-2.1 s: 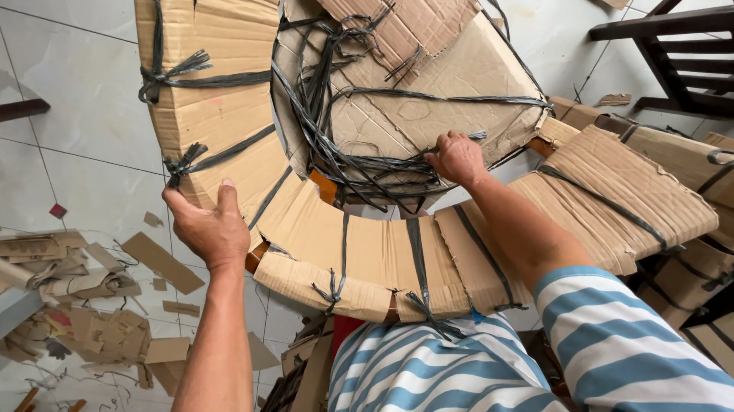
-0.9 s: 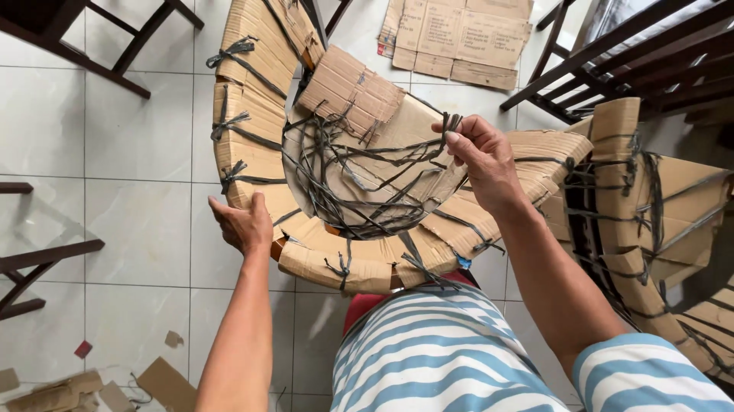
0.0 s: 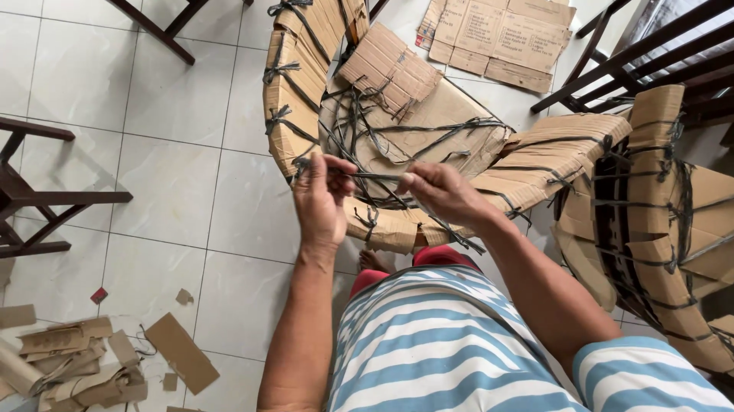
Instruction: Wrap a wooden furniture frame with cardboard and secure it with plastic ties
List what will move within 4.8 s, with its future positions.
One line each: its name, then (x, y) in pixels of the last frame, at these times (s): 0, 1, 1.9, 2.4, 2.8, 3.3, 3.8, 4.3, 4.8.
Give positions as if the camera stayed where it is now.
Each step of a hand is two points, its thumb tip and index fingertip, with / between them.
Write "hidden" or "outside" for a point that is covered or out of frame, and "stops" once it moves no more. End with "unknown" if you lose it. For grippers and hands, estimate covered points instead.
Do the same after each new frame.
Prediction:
black plastic tie: (373, 176) (476, 146) (374, 256) (331, 220) (360, 245) (345, 220) (364, 184) (340, 153) (188, 208)
left hand: (312, 155)/(341, 163) (239, 194)/(257, 192) (361, 226)/(382, 239) (338, 253)/(353, 272) (338, 273)/(346, 295) (249, 288)/(254, 310) (236, 257)/(247, 275) (237, 216)/(244, 218) (169, 214)/(179, 218)
right hand: (405, 182)/(401, 196) (561, 141)/(565, 165) (382, 275)/(391, 292) (360, 260)/(339, 251) (359, 236)/(349, 244) (441, 141)/(429, 149) (481, 100)/(469, 106) (457, 119)/(443, 137) (179, 216)/(174, 199)

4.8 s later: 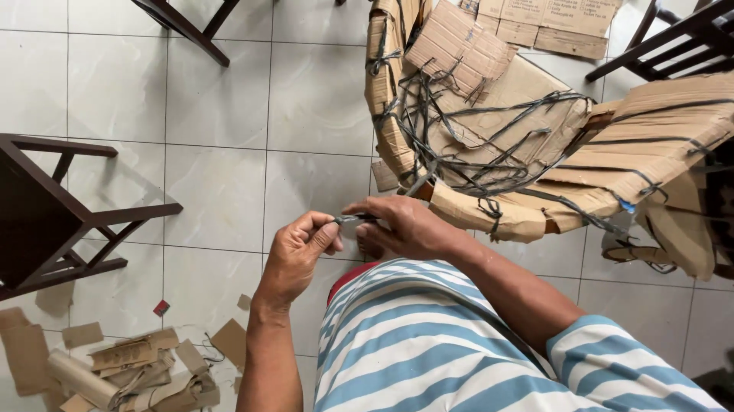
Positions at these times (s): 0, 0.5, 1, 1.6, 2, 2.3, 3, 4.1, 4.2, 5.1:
black plastic tie: (358, 217) (440, 136) (458, 83) (427, 100) (407, 102) (378, 86) (357, 73) (402, 0) (405, 3) (389, 22)
left hand: (337, 225)/(342, 228) (285, 185)/(291, 181) (247, 140)/(252, 142) (258, 158)/(261, 161) (311, 107)/(317, 114) (361, 91)/(364, 102) (321, 51)/(328, 50) (394, 5)/(395, 16) (398, 11)/(400, 22) (390, 9)/(380, 30)
right hand: (359, 227)/(345, 209) (457, 145)/(451, 145) (470, 93)/(469, 95) (430, 98)/(429, 100) (412, 103)/(410, 103) (403, 95)/(399, 94) (410, 95)/(410, 107) (408, 29)/(412, 33) (408, 24)/(409, 28) (404, 19)/(405, 19)

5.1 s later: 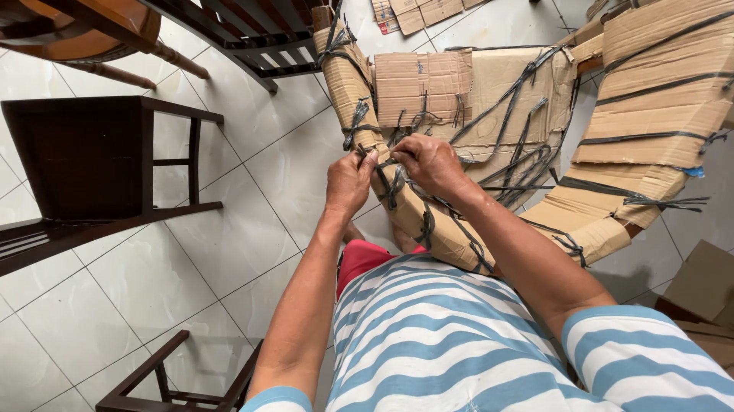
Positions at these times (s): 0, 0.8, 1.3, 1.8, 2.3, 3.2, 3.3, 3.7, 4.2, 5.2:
black plastic tie: (381, 164) (368, 161) (371, 175) (381, 179) (373, 181) (381, 170) (381, 169) (395, 163) stops
left hand: (374, 152)/(374, 168) (363, 149)/(361, 163) (349, 155)/(350, 152) (384, 179)/(381, 182) (367, 163)/(379, 186) (358, 175)/(363, 190) (358, 175)/(361, 189) (363, 163)/(370, 179) (376, 179)/(368, 170) (360, 180)/(362, 183)
right hand: (395, 157)/(395, 154) (375, 171)/(373, 165) (379, 173)/(384, 174) (380, 174)/(381, 176) (376, 176)/(379, 178) (402, 157)/(406, 157) (408, 155)/(413, 156) (429, 151)/(431, 155) (422, 149)/(425, 153) (423, 148)/(427, 154)

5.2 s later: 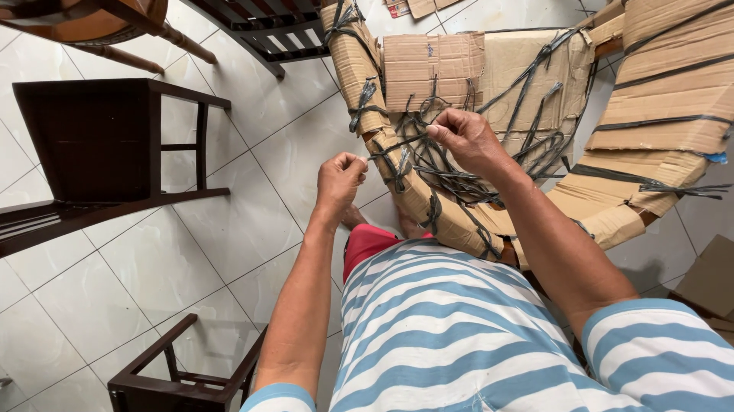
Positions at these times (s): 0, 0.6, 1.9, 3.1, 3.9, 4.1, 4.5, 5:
black plastic tie: (396, 147) (389, 144) (379, 142) (375, 146) (379, 148) stops
left hand: (364, 162)/(366, 165) (385, 148)/(384, 146) (380, 143)/(374, 139) (373, 159)/(366, 134) (381, 156)/(376, 154) (382, 155)/(377, 156) (377, 157)/(374, 160) (370, 164)/(368, 165)
right hand: (429, 129)/(433, 136) (396, 141)/(403, 142) (386, 148)/(383, 138) (377, 148)/(388, 152) (384, 152)/(385, 155) (385, 151)/(386, 151) (384, 150)/(386, 146) (394, 138)/(396, 141)

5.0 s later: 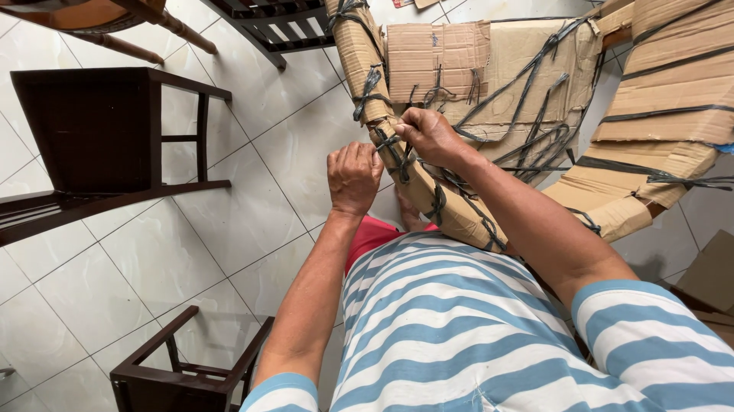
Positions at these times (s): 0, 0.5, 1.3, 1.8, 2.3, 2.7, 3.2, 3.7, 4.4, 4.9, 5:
black plastic tie: hidden hidden hidden hidden hidden hidden hidden hidden hidden (409, 26) outside
left hand: (373, 154)/(372, 155) (369, 166)/(362, 156) (339, 250)/(335, 246) (323, 234)/(320, 230) (297, 227)/(295, 222) (308, 124)/(309, 122) (394, 20)/(390, 15) (394, 25)/(392, 29) (393, 29)/(393, 31) (420, 35)/(420, 50) (421, 3)/(426, 32)

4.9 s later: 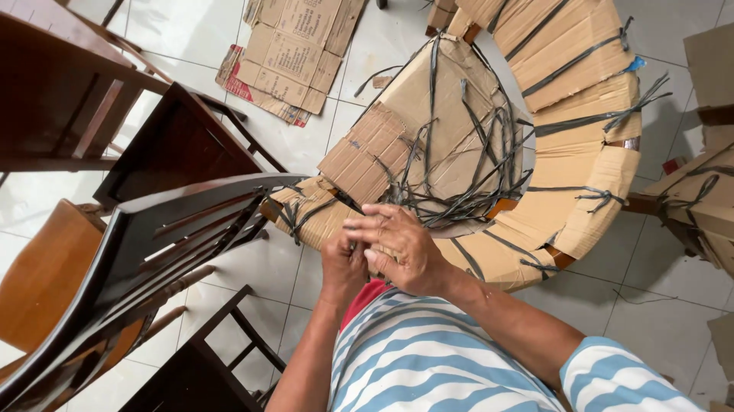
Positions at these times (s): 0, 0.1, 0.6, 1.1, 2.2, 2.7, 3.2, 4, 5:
black plastic tie: (358, 243) (333, 239) (341, 238) (377, 191) (361, 203) (294, 255) (326, 220) (324, 231) (323, 227)
left hand: (367, 231)/(374, 235) (352, 225)/(371, 232) (282, 245)/(305, 235) (304, 260)/(313, 259) (309, 256)/(316, 254) (277, 260)/(292, 254) (297, 236)/(308, 241) (330, 239)/(333, 244) (320, 232)/(323, 228)
right hand: (362, 255)/(348, 228) (349, 258)/(340, 212) (381, 221)/(379, 229) (393, 184)/(394, 186) (367, 197)/(370, 203) (390, 169)/(395, 180) (366, 193)/(374, 201) (327, 239)/(331, 238) (321, 211)/(317, 213)

